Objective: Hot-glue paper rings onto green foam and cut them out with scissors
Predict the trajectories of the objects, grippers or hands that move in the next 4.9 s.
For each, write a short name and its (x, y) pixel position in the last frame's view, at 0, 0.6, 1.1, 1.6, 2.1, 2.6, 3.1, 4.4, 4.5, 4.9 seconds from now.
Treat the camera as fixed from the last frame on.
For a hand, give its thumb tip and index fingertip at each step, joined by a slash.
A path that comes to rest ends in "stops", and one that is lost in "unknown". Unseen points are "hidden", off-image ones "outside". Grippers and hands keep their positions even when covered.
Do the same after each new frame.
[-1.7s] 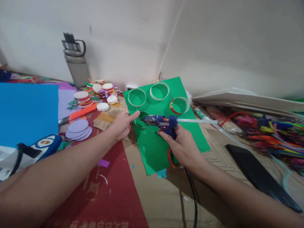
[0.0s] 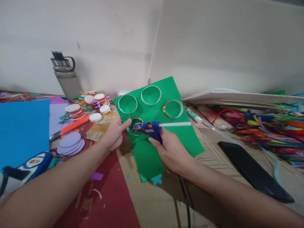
blue hot glue gun: (151, 129) (152, 127) (152, 129) (152, 123) (150, 128) (150, 124) (150, 125) (154, 127) (155, 127) (159, 124)
green foam sheet with paper rings: (156, 127) (156, 127) (155, 127) (155, 128) (155, 129) (156, 128) (155, 128) (155, 127) (156, 125) (151, 133)
right hand: (150, 136)/(148, 131) (151, 135)/(149, 129) (152, 136)/(149, 130) (151, 131)/(150, 123) (150, 136)/(148, 127) (150, 132)/(148, 123) (150, 134)/(148, 125) (154, 135)/(151, 130) (156, 135)/(153, 131) (159, 132)/(157, 127)

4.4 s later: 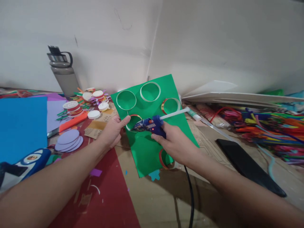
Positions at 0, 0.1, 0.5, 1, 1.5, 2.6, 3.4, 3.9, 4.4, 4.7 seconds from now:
green foam sheet with paper rings: (153, 124) (155, 123) (149, 130) (146, 134) (144, 137) stops
left hand: (133, 116)/(135, 109) (133, 117)/(133, 108) (132, 114)/(134, 114) (133, 115)/(131, 114) (131, 115)/(130, 115) (132, 116)/(129, 115) (132, 117)/(129, 117) (132, 116)/(129, 115) stops
right hand: (152, 132)/(149, 127) (154, 132)/(152, 128) (158, 129)/(155, 124) (156, 129)/(157, 129) (154, 130)/(155, 130) (151, 131)/(151, 129) (151, 132)/(151, 129) (151, 132)/(149, 127) stops

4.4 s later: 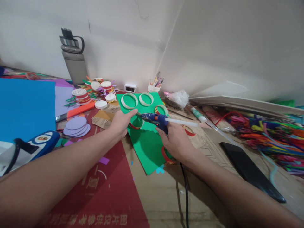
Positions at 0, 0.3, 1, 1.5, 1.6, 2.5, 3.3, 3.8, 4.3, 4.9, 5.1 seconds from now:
blue hot glue gun: (157, 119) (156, 119) (156, 119) (155, 120) (156, 120) (156, 121) (169, 110) (169, 112) (177, 110) stops
green foam sheet with paper rings: (149, 130) (149, 131) (148, 131) (147, 131) (147, 131) (146, 129) (155, 117) (158, 126) (165, 134) stops
left hand: (140, 109)/(136, 107) (140, 108)/(137, 107) (141, 108)/(138, 106) (140, 108)/(137, 107) (139, 107)/(137, 107) (140, 107)/(137, 104) (129, 96)/(136, 99) (130, 101)/(137, 104) (141, 117)/(133, 115) (148, 135)/(144, 122) (146, 116)/(140, 113)
right hand: (158, 127)/(157, 121) (157, 126)/(155, 121) (155, 126)/(153, 120) (155, 126)/(153, 121) (156, 126)/(154, 122) (158, 130)/(156, 131) (165, 118)/(163, 118) (164, 119)/(163, 121) (170, 117)/(168, 121) stops

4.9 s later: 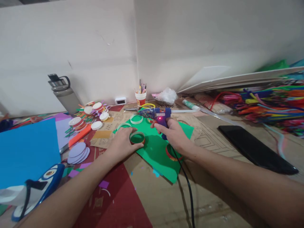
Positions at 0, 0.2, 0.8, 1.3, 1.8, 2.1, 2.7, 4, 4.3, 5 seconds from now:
blue hot glue gun: (160, 116) (160, 115) (160, 116) (171, 112) (171, 112) (171, 110) (169, 113) (175, 113) (169, 116) (157, 138)
green foam sheet with paper rings: (154, 139) (154, 139) (157, 145) (164, 145) (172, 149) (168, 146) (141, 140) (143, 139) (143, 139) (141, 140)
left hand: (143, 143)/(137, 131) (134, 127)/(131, 125) (125, 127)/(122, 137) (133, 139)/(130, 141) (142, 140)/(134, 144) (142, 139)/(137, 139) (118, 136)/(112, 138) (126, 124)/(127, 124) (127, 126)/(127, 125) (120, 119)/(122, 122)
right hand: (154, 122)/(155, 125) (155, 123)/(156, 124) (154, 123)/(156, 125) (165, 120)/(165, 123) (165, 119)/(163, 122) (165, 118)/(163, 121) (163, 122)/(167, 125) (167, 121)/(169, 124) (164, 125)/(166, 126) (160, 144)/(163, 144)

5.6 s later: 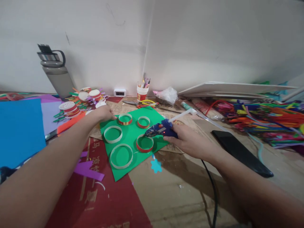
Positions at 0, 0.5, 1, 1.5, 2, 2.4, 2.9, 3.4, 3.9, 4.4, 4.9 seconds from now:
blue hot glue gun: (162, 129) (159, 132) (162, 135) (163, 133) (165, 134) (165, 135) (164, 135) (160, 135) (162, 136) (160, 135) (166, 137)
left hand: (116, 119)/(112, 119) (120, 113)/(115, 119) (120, 113)/(116, 118) (120, 103)/(114, 108) (144, 134)/(142, 134) stops
right hand: (164, 136)/(168, 137) (161, 139)/(167, 141) (166, 141)/(167, 144) (164, 140)/(169, 143) (169, 141)/(174, 144) (167, 141)/(172, 144) (167, 140)/(170, 143) (165, 141)/(166, 142) (166, 141)/(168, 144) (164, 141)/(166, 143) (169, 144)/(173, 149)

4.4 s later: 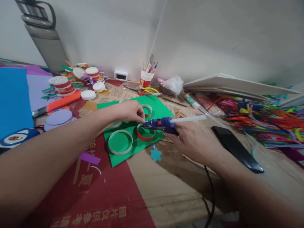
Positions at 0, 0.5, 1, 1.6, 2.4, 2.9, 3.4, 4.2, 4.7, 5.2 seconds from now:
blue hot glue gun: (163, 124) (169, 126) (166, 124) (167, 125) (166, 125) (167, 123) (172, 121) (177, 112) (167, 122) (165, 123)
left hand: (143, 122)/(142, 122) (144, 123)/(142, 123) (144, 124)/(142, 123) (148, 124)/(148, 124) (146, 123)/(147, 124) (146, 123)/(147, 124) (147, 124)/(147, 125) (145, 122)/(141, 124) stops
right hand: (166, 130)/(167, 133) (172, 133)/(175, 139) (169, 131)/(171, 134) (171, 132)/(174, 136) (169, 131)/(171, 134) (169, 130)/(173, 133) (173, 128)/(178, 132) (175, 124)/(172, 123) (167, 130)/(170, 132) (166, 130)/(172, 135)

